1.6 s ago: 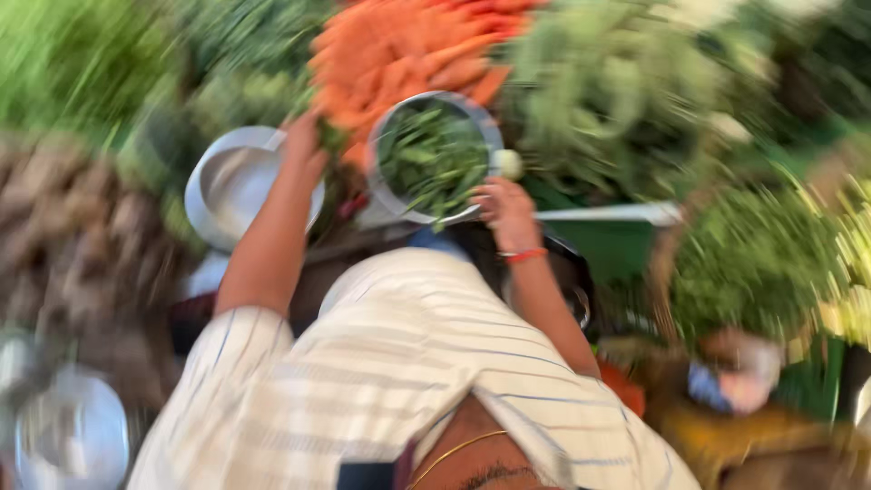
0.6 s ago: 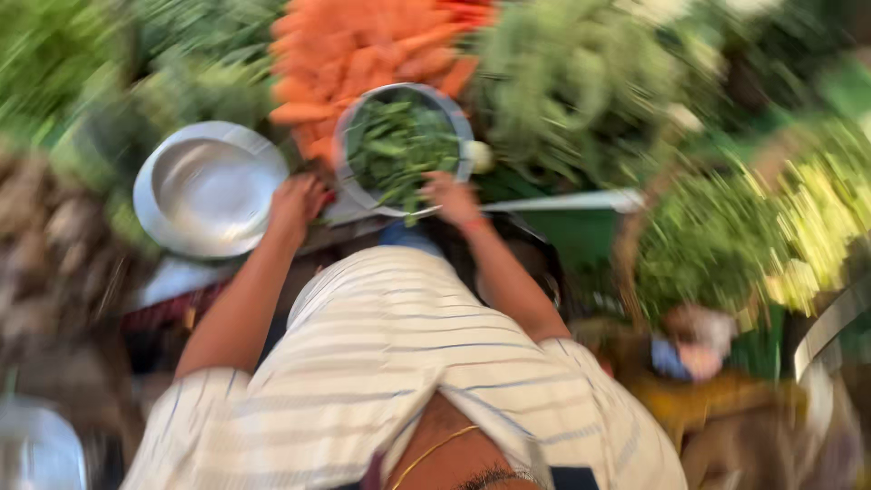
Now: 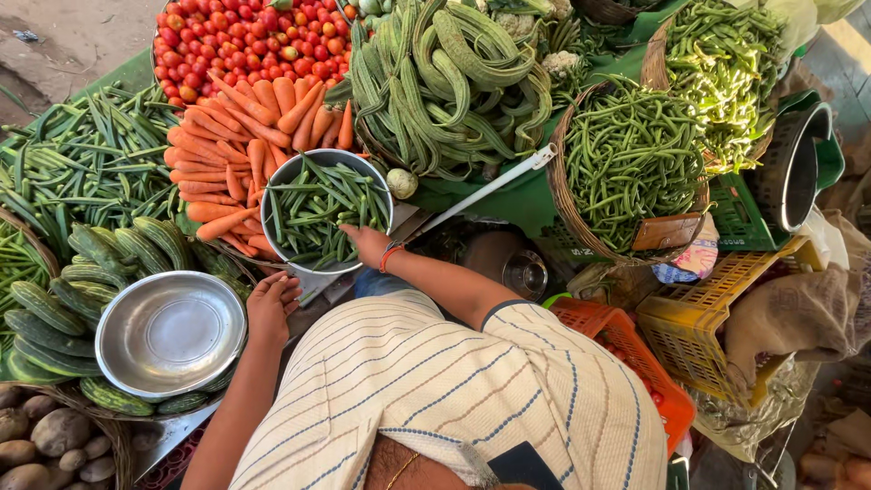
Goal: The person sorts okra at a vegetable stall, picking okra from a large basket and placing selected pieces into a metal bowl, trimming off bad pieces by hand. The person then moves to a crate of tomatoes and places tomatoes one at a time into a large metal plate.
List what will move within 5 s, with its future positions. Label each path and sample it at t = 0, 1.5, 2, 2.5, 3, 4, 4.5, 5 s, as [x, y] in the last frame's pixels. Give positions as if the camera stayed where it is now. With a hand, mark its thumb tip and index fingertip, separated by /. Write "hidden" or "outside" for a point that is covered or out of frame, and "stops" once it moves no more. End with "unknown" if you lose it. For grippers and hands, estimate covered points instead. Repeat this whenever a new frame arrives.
bunch of green okra: hidden [302, 251] [292, 261] [282, 287] [292, 293] [295, 296] [314, 282] [342, 220]
left hand: [285, 275]/[286, 271] [312, 262]/[304, 238] [294, 263]/[295, 249] [293, 279]/[289, 271] [296, 282]/[295, 274] [299, 282]/[299, 275] [332, 273]/[322, 265] [360, 252]/[354, 239]
right hand: [355, 251]/[331, 216] [322, 258]/[305, 239] [328, 229]/[313, 212] [349, 232]/[347, 182] [345, 223]/[344, 162] [337, 202]/[335, 167] [358, 172]/[362, 158] [358, 179]/[360, 161]

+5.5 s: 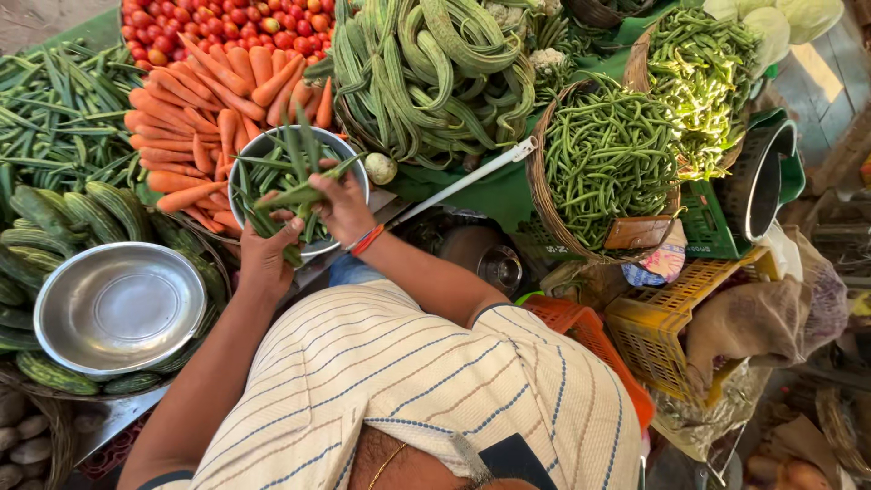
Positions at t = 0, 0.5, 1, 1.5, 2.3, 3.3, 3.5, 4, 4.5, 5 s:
bunch of green okra: [297, 191] [275, 209] [276, 208] [256, 207] [216, 216] [265, 206] [242, 208] [142, 196] hidden hidden
left hand: [297, 227]/[275, 199] [276, 210]/[266, 181] [276, 207]/[262, 179] [250, 198]/[249, 187] [211, 202]/[206, 193] [272, 203]/[253, 180] [241, 198]/[227, 183] [130, 174]/[119, 177] outside [234, 245]/[237, 244]
right hand: [318, 177]/[323, 160] [296, 210]/[294, 193] [297, 212]/[292, 194] [286, 216]/[279, 201] [305, 196]/[291, 178] [318, 183]/[275, 201] [305, 195]/[283, 208] [326, 220]/[318, 220] [319, 210]/[313, 218] [328, 233]/[325, 194]

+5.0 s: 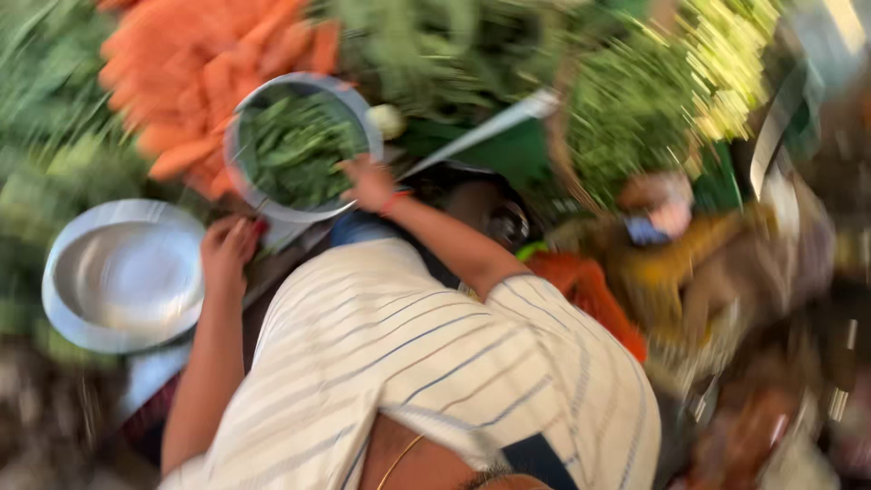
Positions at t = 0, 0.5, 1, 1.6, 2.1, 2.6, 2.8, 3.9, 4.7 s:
bunch of green okra: hidden hidden hidden hidden hidden hidden hidden [273, 151] [296, 169]
left hand: [244, 215]/[246, 214] [264, 213]/[263, 209] [276, 214]/[276, 208] [271, 215]/[273, 210] [273, 214]/[274, 210] [282, 210]/[284, 205] [286, 210]/[287, 204] [286, 157]/[271, 118] [316, 187]/[262, 119]
right hand: [339, 198]/[332, 157] [340, 197]/[322, 141] [332, 188]/[308, 143] [330, 152]/[316, 138] [334, 149]/[316, 140] [340, 159]/[332, 143] [341, 159]/[337, 141] [312, 173]/[319, 152] [303, 161]/[295, 135]

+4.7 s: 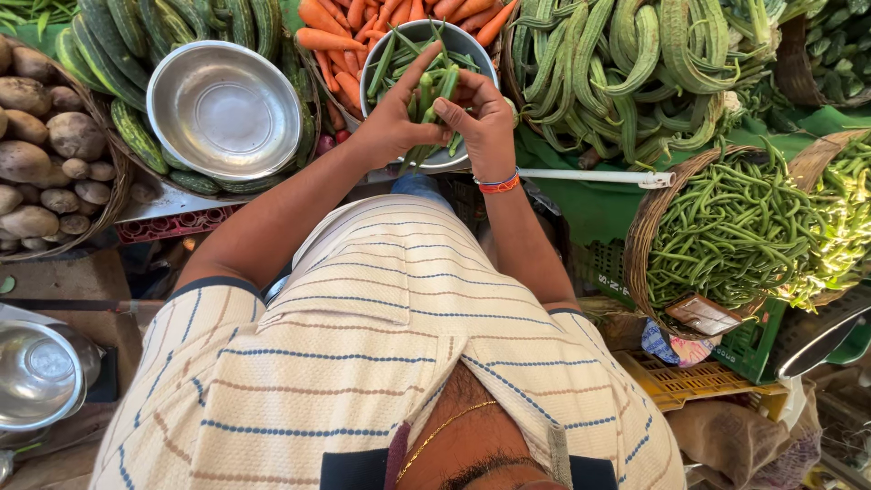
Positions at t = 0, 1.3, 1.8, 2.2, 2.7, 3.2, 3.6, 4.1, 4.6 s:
bunch of green okra: [434, 106] [426, 106] [407, 121] [430, 118] [409, 73] hidden hidden hidden hidden
left hand: [444, 133]/[436, 44] [414, 96]/[415, 75] [405, 97]/[411, 87] [401, 114]/[409, 104] [341, 135]/[345, 130] [328, 142]/[332, 137] [335, 128]/[340, 124] [364, 123]/[369, 119] [371, 132]/[375, 130]
right hand: [445, 103]/[451, 76] [442, 123]/[442, 90] [388, 151]/[405, 100] [423, 116]/[423, 90] [387, 69]/[395, 57] unknown

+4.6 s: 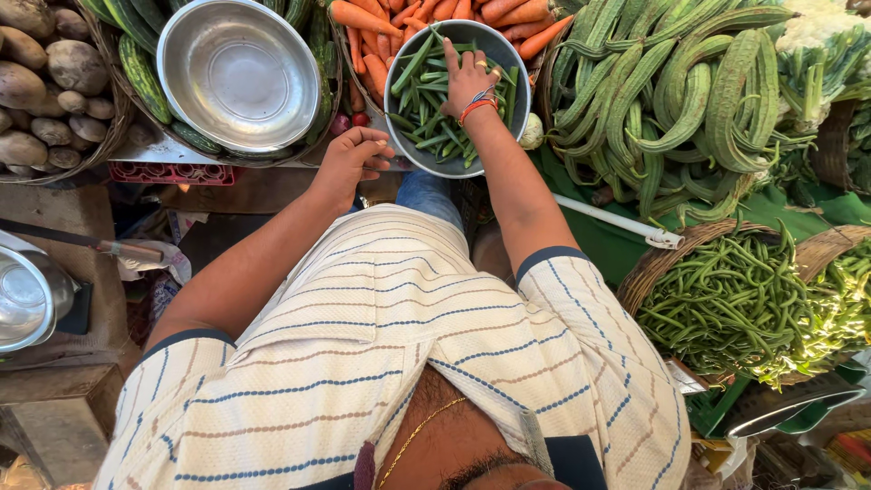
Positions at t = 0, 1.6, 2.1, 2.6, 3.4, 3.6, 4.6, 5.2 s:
bunch of green okra: hidden hidden hidden [512, 77] [495, 102] [501, 99] [464, 114] [449, 108]
left hand: [380, 142]/[385, 140] [382, 124]/[387, 122] [405, 112]/[410, 111] [414, 144]/[421, 139] [479, 175]/[460, 67] [477, 167]/[464, 64] [443, 127]/[451, 78] [430, 88]/[429, 56]
right hand: [441, 111]/[446, 27] [458, 101]/[481, 50] [481, 78]/[528, 37] [533, 60]/[533, 51] [510, 116]/[493, 87] [512, 119]/[507, 86] [473, 138]/[482, 105] [471, 132]/[483, 93]

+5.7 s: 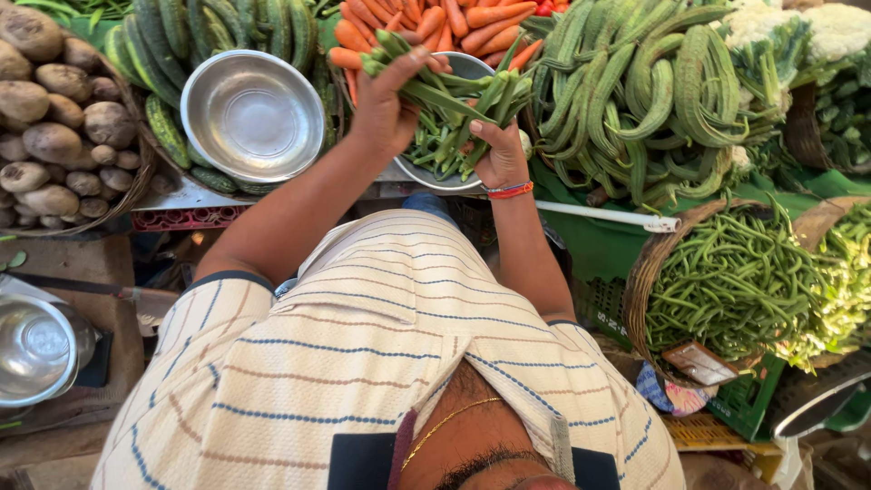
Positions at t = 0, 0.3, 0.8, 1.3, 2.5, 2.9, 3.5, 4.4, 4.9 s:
bunch of green okra: [446, 93] [449, 108] [443, 103] [444, 95] [375, 30] hidden hidden hidden hidden
left hand: [418, 59]/[414, 38] [405, 56]/[401, 33] [433, 70]/[440, 67] [404, 56]/[451, 68] [316, 151]/[322, 149] [316, 155]/[320, 152] [364, 139]/[369, 139] [372, 149]/[376, 147] [384, 146]/[388, 145]
right hand: [473, 123]/[480, 95] [489, 132]/[502, 83] [435, 140]/[445, 77] [431, 126]/[440, 73] [353, 21]/outside [341, 8]/outside [465, 139]/[476, 102] [454, 122]/[453, 112] [451, 135]/[475, 84]

